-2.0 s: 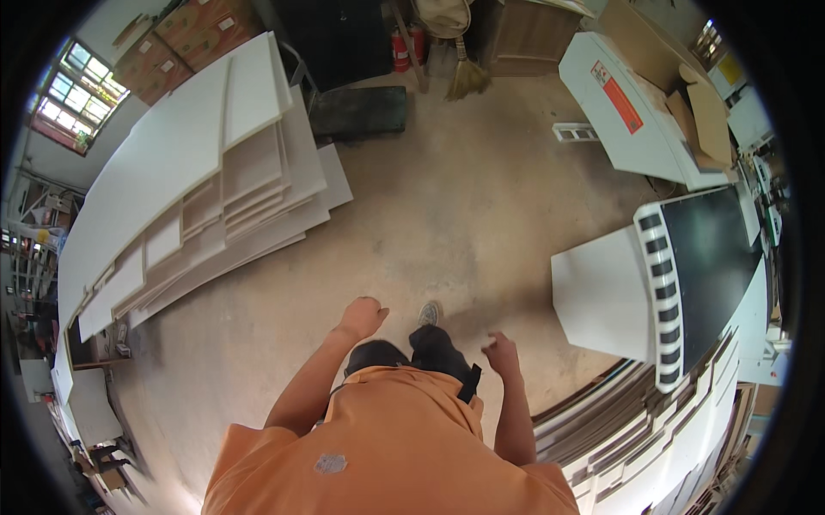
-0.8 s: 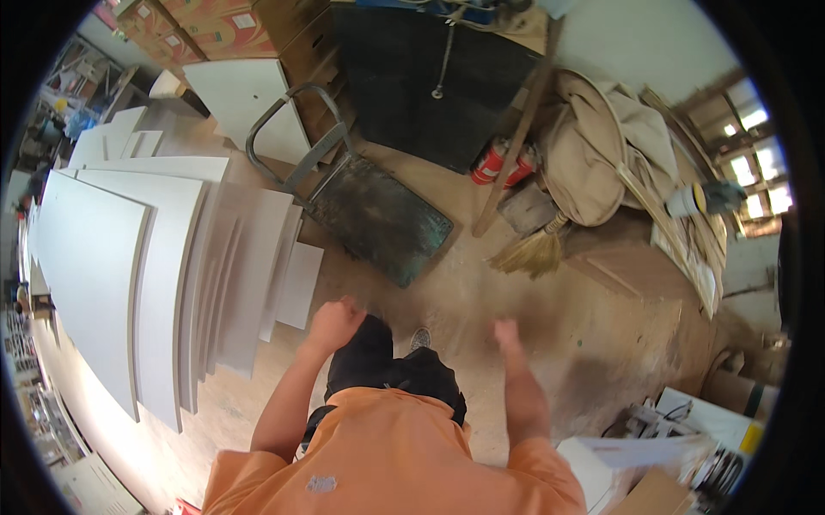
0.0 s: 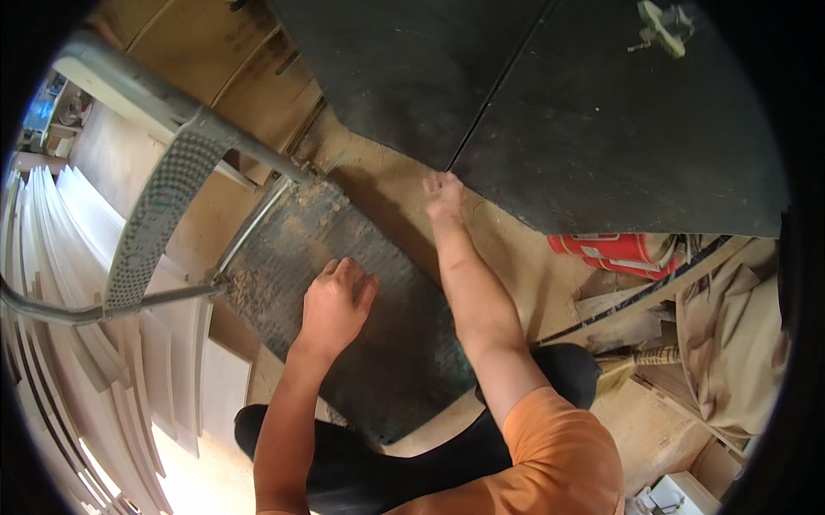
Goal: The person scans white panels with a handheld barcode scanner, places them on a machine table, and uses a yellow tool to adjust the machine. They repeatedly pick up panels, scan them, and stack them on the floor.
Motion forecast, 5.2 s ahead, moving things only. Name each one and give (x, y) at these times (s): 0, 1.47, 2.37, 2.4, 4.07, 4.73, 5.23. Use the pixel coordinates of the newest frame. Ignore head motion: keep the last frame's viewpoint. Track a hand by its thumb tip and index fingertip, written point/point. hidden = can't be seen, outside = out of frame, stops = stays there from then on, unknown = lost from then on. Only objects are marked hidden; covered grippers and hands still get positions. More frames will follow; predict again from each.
black cabinet door: (402, 71) (205, 96) hidden hidden hidden hidden hidden
small clear and yellow bit case: hidden hidden (581, 448) (570, 483) outside outside outside
left hand: (371, 280)/(357, 281) (356, 175)/(351, 178) (619, 354)/(615, 255) (613, 436)/(614, 356) outside outside outside
right hand: (454, 174)/(448, 172) (407, 136)/(407, 131) (572, 457)/(588, 440) (558, 489)/(575, 474) outside outside outside

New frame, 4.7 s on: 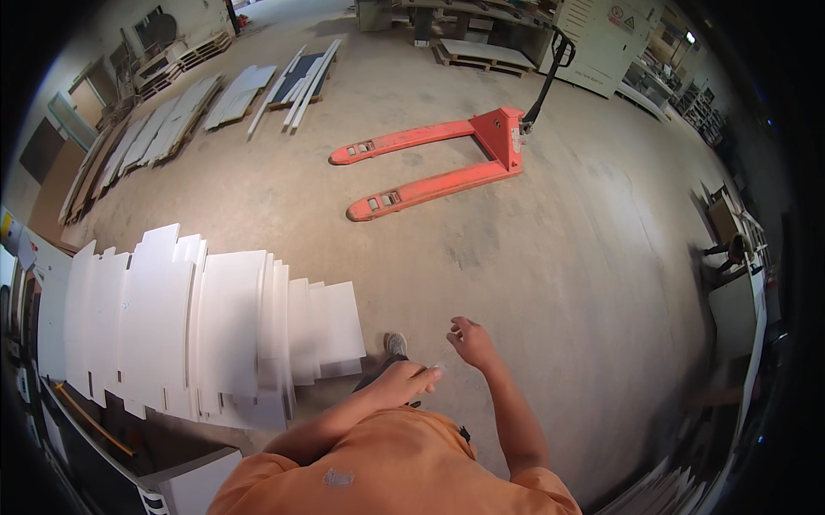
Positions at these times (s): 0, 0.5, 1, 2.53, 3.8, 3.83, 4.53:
small clear and yellow bit case: (436, 370) (413, 170) (288, 110) (77, 187) (43, 327) (43, 330) (47, 411)
left hand: (439, 370)/(430, 390) (412, 169)/(407, 190) (287, 109)/(292, 120) (78, 186)/(82, 188) (41, 330)/(47, 326) (42, 334)/(47, 330) (54, 410)/(56, 407)
right hand: (453, 339)/(459, 326) (470, 311)/(471, 316) (363, 125)/(366, 126) (134, 190)/(137, 191) (44, 323)/(44, 327) (44, 327)/(44, 330) (46, 407)/(47, 409)

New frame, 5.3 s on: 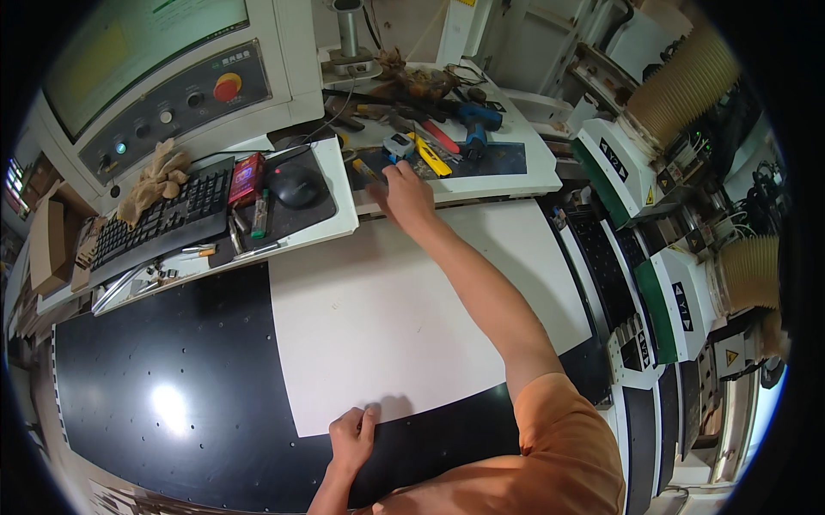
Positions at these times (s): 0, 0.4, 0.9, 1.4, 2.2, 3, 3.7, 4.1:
red-handled collet wrench: (432, 129) (427, 126) (423, 114) (451, 93) (512, 488) (643, 440) stops
black open-end wrench: hidden hidden (401, 103) (436, 85) (516, 467) (629, 443) (702, 392) (705, 364)
left hand: (370, 409)/(367, 421) (386, 386)/(381, 397) (385, 393)/(383, 390) (379, 381)/(375, 386) (520, 470)/(508, 482) (630, 446)/(620, 457) (696, 341)/(695, 333) (700, 323)/(699, 320)
right hand: (377, 187)/(390, 178) (442, 137)/(444, 129) (432, 123)/(430, 107) (464, 97)/(466, 90) (513, 503)/(505, 503) (638, 451)/(645, 446) (701, 401)/(694, 402) (702, 369)/(696, 373)

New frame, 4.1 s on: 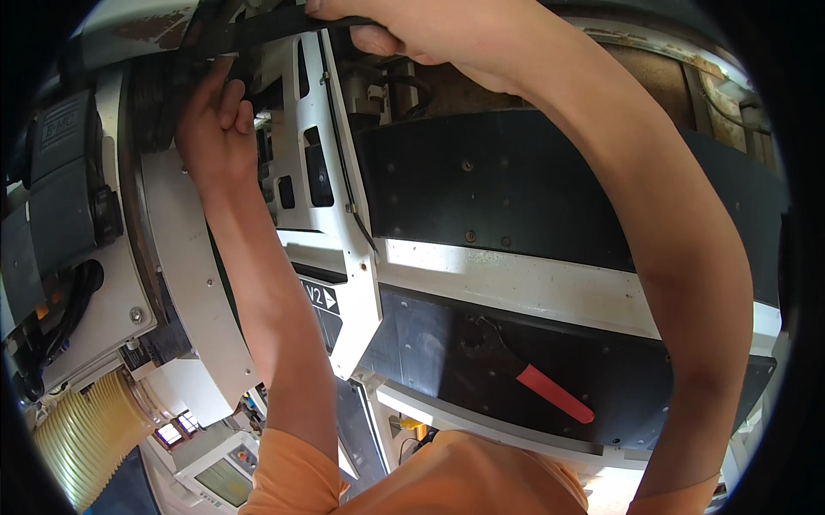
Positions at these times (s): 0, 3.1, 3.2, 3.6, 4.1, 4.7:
red-handled collet wrench: (528, 375) (224, 133) (225, 136) (257, 156) (253, 119) (494, 332)
left hand: (214, 78)/(224, 59) (241, 170)/(256, 156) (253, 170)/(265, 157) (212, 164)/(284, 175) (214, 141)/(246, 178) (459, 323)/(461, 338)

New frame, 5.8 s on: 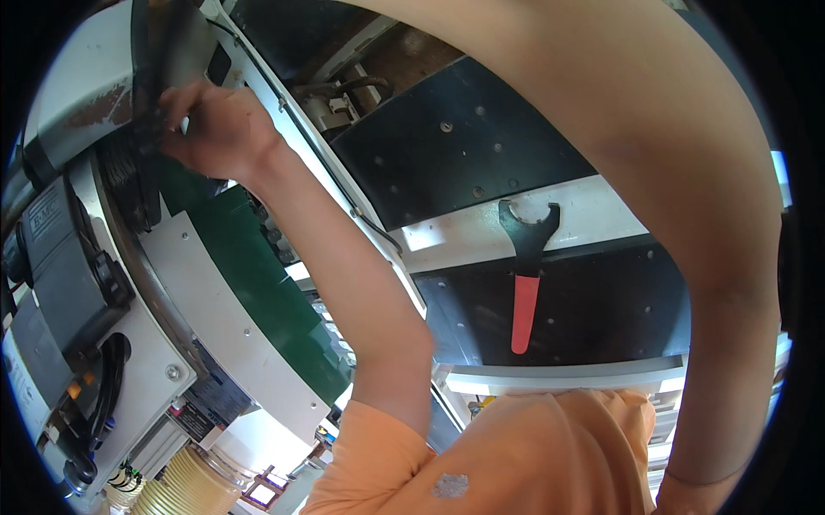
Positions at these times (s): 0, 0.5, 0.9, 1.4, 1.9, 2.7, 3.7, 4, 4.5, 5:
red-handled collet wrench: (527, 278) (527, 278) (521, 277) (265, 242) (209, 184) (217, 242) (510, 282) stops
left hand: (146, 143)/(151, 108) (163, 121)/(194, 93) (533, 319)/(503, 304) (292, 281)/(300, 256) (222, 196)/(235, 197) (244, 235)/(236, 241) (244, 97)/(238, 95) (239, 98)/(240, 84) (236, 98)/(235, 83) (268, 70)/(256, 58)

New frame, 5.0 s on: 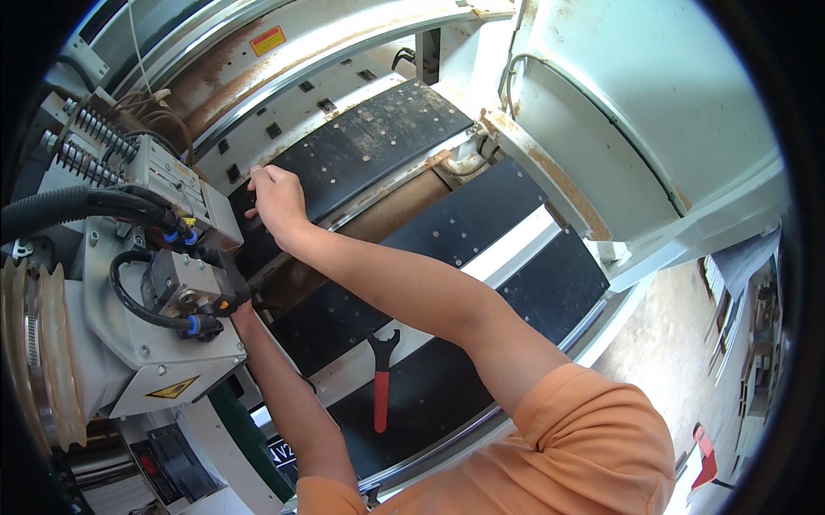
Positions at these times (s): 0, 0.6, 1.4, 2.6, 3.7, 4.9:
black open-end wrench: hidden hidden hidden (437, 386) (413, 430) (405, 414)
black collet nut with router bit: hidden hidden hidden (370, 417) (344, 441) (344, 417)
left hand: (216, 275)/(211, 263) (207, 288)/(208, 272) (212, 284)/(218, 265) (362, 415)/(369, 403) (340, 426)/(344, 426) (348, 407)/(352, 408)
right hand: (255, 164)/(251, 190) (256, 165)/(252, 189) (254, 176)/(253, 195) (472, 387)/(477, 397) (450, 432)/(434, 420) (443, 418)/(431, 406)

